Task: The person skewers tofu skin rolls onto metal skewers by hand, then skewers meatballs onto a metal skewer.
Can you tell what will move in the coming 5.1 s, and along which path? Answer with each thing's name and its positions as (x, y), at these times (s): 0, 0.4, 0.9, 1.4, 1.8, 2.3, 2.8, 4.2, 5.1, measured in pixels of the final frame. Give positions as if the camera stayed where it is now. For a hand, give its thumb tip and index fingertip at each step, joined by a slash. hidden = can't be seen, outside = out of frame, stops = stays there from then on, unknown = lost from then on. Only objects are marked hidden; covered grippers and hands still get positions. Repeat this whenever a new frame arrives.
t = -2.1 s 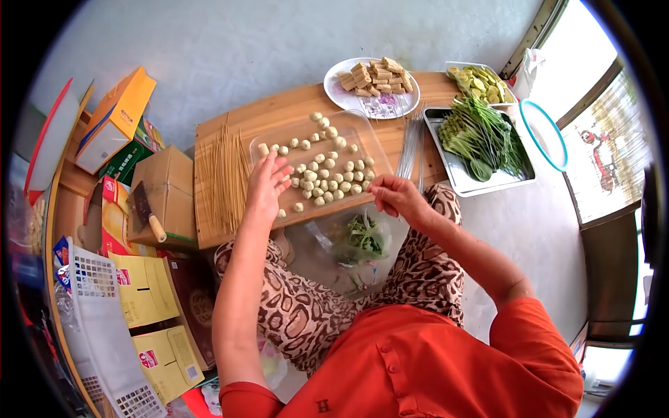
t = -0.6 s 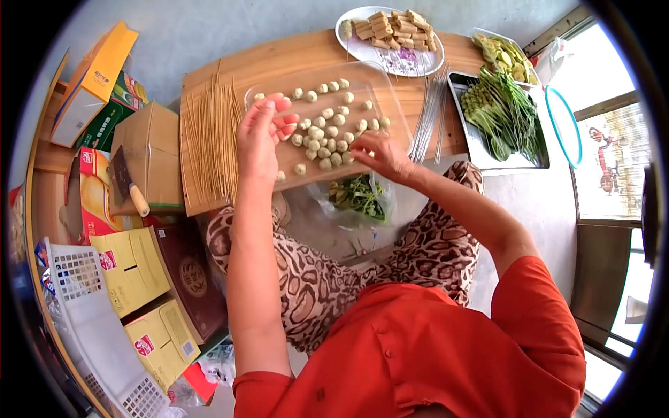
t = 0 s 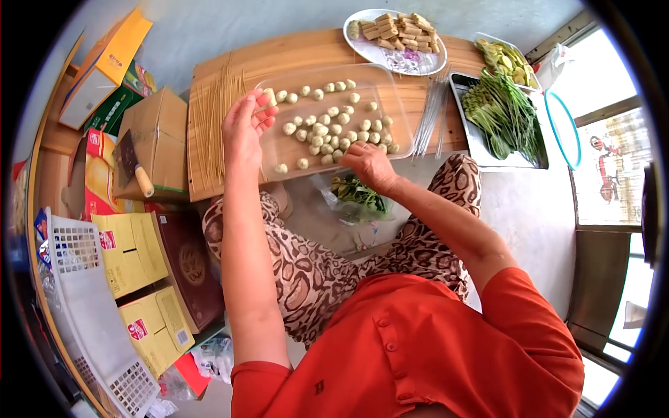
metal skewer: (441, 123) (441, 123) (441, 123) (442, 115) (444, 114) (461, 146) (463, 175) (361, 203) (345, 200)
pale green meatball: hidden hidden hidden hidden hidden (298, 138) (304, 183) (289, 153) (292, 149)
left hand: (251, 97)/(260, 93) (262, 98)/(269, 95) (273, 99)/(280, 96) (287, 102)/(293, 99) (288, 105)/(294, 104) (291, 132)/(294, 131) (293, 180)/(299, 173) (282, 153)/(287, 148) (284, 151)/(288, 150)
right hand: (353, 165)/(349, 162) (347, 176)/(340, 169) (448, 131)/(450, 133) (439, 136)/(440, 141) (442, 132)/(441, 137) (466, 168)/(462, 164) (467, 206)/(462, 203) (382, 218)/(374, 224) (371, 223)/(361, 227)

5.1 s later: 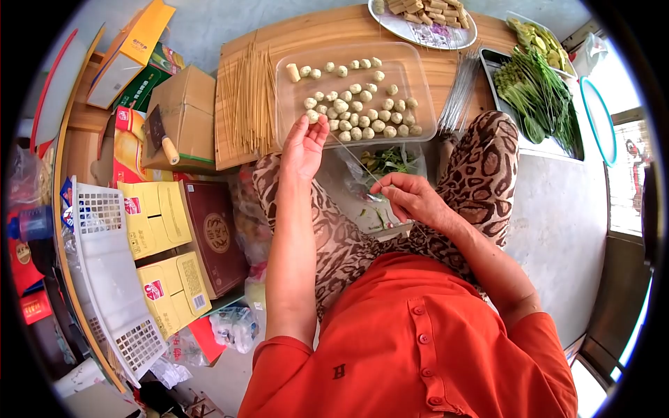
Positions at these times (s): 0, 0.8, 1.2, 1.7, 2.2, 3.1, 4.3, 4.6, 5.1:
metal skewer: (362, 166) (362, 167) (368, 168) (393, 162) (392, 160) (374, 171) (376, 172) (377, 170) (382, 164)
pale green meatball: (311, 116) (314, 116) (329, 119) (371, 117) (370, 120) (348, 139) (351, 136) (352, 134) (359, 126)
pale green meatball: hidden hidden hidden hidden hidden (323, 108) (329, 109) (334, 110) (350, 114)
left hand: (303, 117)/(308, 116) (306, 119)/(312, 117) (318, 121)/(326, 119) (340, 117)/(340, 115) (349, 127)/(346, 124) (314, 107)/(322, 107) (321, 109)/(328, 106) (328, 111)/(333, 108) (340, 115)/(343, 111)
right hand: (386, 190)/(376, 195) (384, 190)/(375, 194) (382, 183)/(374, 188) (395, 164)/(384, 168) (397, 167)/(388, 171) (384, 183)/(377, 188) (384, 180)/(375, 186) (384, 180)/(378, 185) (387, 171)/(380, 175)

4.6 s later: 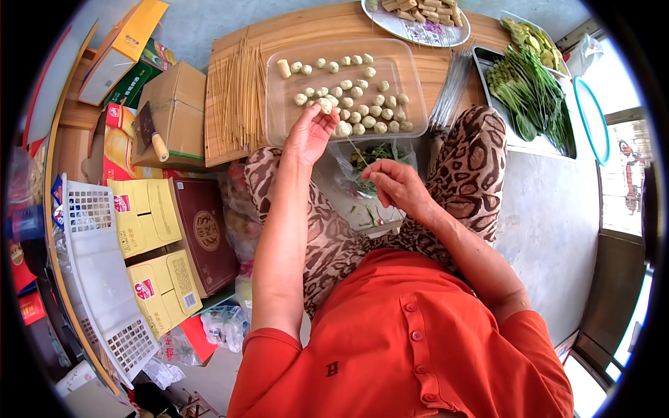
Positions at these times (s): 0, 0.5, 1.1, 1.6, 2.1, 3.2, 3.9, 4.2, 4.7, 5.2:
metal skewer: (368, 165) (373, 159) (382, 150) (371, 158) (369, 164) (369, 161) (366, 160) (366, 160) (368, 156) (400, 140)
pale green meatball: (343, 129) (350, 121) (363, 112) (348, 125) (344, 131) (347, 128) (347, 128) (347, 127) (351, 124) (396, 122)
pale green meatball: (325, 106) (341, 109) (356, 100) (340, 113) (335, 119) (337, 117) (338, 116) (338, 116) (342, 112) (392, 108)
pale green meatball: hidden hidden hidden (317, 102) (316, 100) (326, 103) (332, 107) (333, 105) (337, 101) (388, 96)
left hand: (319, 106)/(324, 103) (331, 110)/(334, 106) (341, 130)/(334, 129) (310, 100)/(314, 99) (306, 99)/(315, 98) (316, 102)/(325, 97) (321, 101)/(340, 99) (324, 100)/(340, 99) (329, 97)/(345, 96) (358, 106)/(358, 108)
right hand: (375, 175)/(368, 180) (378, 166)/(371, 171) (386, 159)/(377, 162) (380, 166)/(370, 172) (377, 174)/(370, 179) (378, 173)/(371, 178) (375, 172)/(369, 176) (374, 174)/(371, 178) (376, 172)/(373, 177) (403, 144)/(393, 150)

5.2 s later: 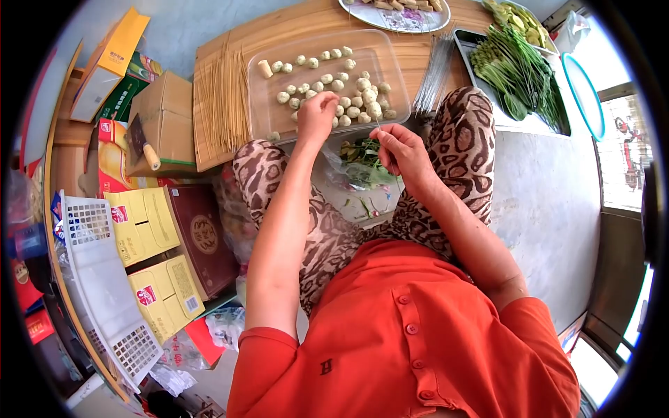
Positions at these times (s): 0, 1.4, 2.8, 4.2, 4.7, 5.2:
metal skewer: (379, 127) (358, 154) (358, 144) (361, 132) (364, 132) (353, 121)
pale green meatball: (374, 110) (345, 138) (349, 130) (355, 121) (354, 111) (333, 95)
pale green meatball: (369, 96) (335, 126) (340, 118) (344, 104) (344, 100) (321, 85)
pale green meatball: (364, 85) (326, 116) (331, 106) (335, 93) (336, 90) (311, 75)
pale green meatball: hidden (302, 88) (317, 89) (327, 82) (328, 80) (302, 66)
left hand: (338, 98)/(338, 100) (293, 89)/(299, 88) (308, 89)/(317, 88) (338, 98)/(342, 89) (350, 108)/(355, 94) (326, 92)/(329, 79)
right hand: (383, 131)/(374, 138) (363, 158)/(357, 164) (365, 154)/(360, 159) (368, 144)/(360, 148) (370, 141)/(363, 147) (380, 156)/(374, 160)

